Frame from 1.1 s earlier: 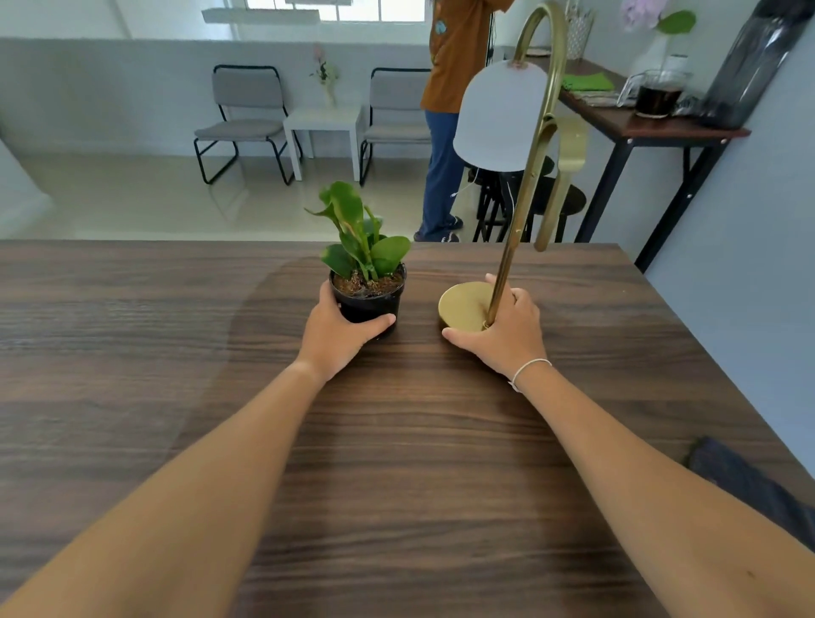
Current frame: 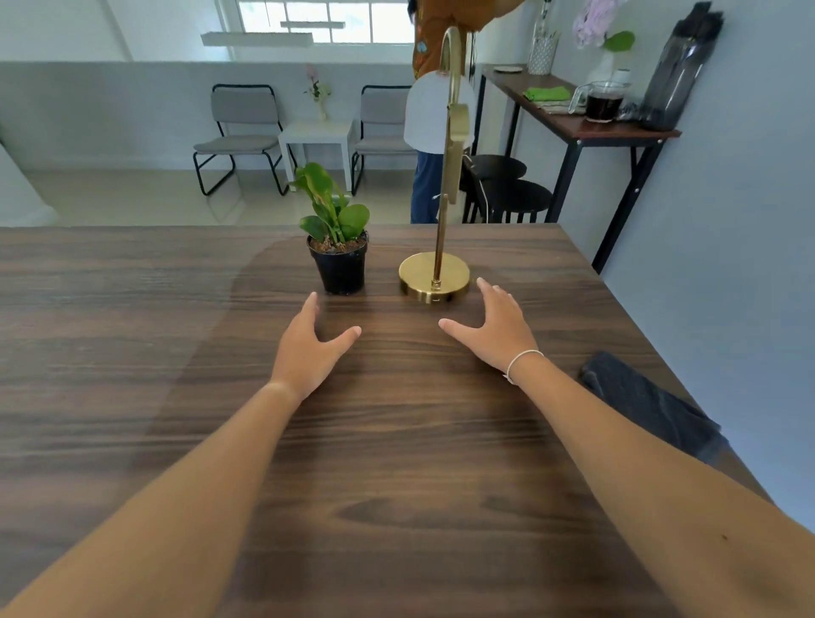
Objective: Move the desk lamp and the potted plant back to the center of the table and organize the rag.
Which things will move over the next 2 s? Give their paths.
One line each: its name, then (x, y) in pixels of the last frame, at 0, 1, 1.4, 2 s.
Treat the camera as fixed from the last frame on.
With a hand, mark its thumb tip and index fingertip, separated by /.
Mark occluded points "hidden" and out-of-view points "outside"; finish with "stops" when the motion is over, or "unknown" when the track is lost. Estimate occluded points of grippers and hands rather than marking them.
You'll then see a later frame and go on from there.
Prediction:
dark gray rag: (649, 405) (583, 414) (578, 418) (654, 415)
left hand: (360, 328)/(313, 290) (587, 396)/(550, 379) (568, 388)/(565, 395) (610, 392)/(617, 369)
right hand: (441, 321)/(480, 279) (643, 395)/(640, 375) (626, 383)/(644, 398) outside

